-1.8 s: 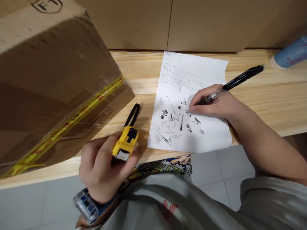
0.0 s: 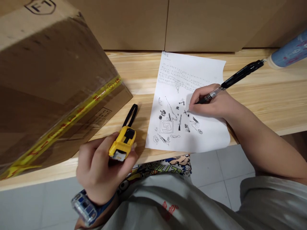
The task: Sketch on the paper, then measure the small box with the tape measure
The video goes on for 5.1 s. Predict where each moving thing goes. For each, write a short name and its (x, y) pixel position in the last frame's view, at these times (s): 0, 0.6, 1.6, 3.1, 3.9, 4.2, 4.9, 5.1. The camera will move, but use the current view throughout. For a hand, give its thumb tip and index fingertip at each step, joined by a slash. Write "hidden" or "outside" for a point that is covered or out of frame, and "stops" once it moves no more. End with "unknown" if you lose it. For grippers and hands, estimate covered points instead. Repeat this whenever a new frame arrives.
black pen: (225, 85) (226, 85) (225, 88) (218, 87) (220, 85) (219, 86) stops

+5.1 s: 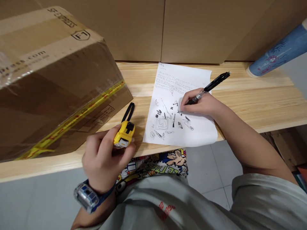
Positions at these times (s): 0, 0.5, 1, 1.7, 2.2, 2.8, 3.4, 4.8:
black pen: (205, 91) (202, 91) (202, 90) (202, 89) (204, 89) (204, 88) (201, 88) (198, 91)

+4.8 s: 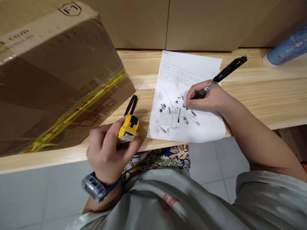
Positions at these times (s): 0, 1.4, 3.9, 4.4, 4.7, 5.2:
yellow tape measure: (129, 128) (128, 128) (131, 152) hidden hidden hidden
left hand: (131, 133)/(124, 119) (130, 132)/(123, 118) (140, 162)/(125, 141) unknown

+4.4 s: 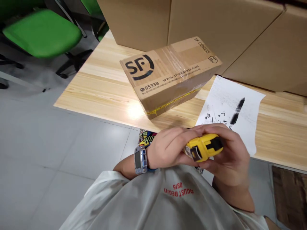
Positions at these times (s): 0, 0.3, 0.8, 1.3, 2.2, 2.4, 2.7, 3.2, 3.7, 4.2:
yellow tape measure: (204, 148) (179, 119) (133, 68) (243, 39) (170, 54) (127, 64) (185, 40) (197, 34) (207, 51) (144, 88)
small SF Express cardboard box: (171, 75) (171, 75) (171, 75) (171, 75) (171, 75) (171, 75) (171, 75) (178, 88) (172, 91) (169, 74)
left hand: (209, 162)/(210, 136) (168, 140)/(148, 104) (143, 86)/(135, 57) (137, 87)/(148, 65) (140, 88)/(141, 58) (141, 88)/(95, 40) (157, 99)/(161, 58) (177, 113)/(159, 61) (137, 68)/(140, 69) (153, 101)/(140, 71)

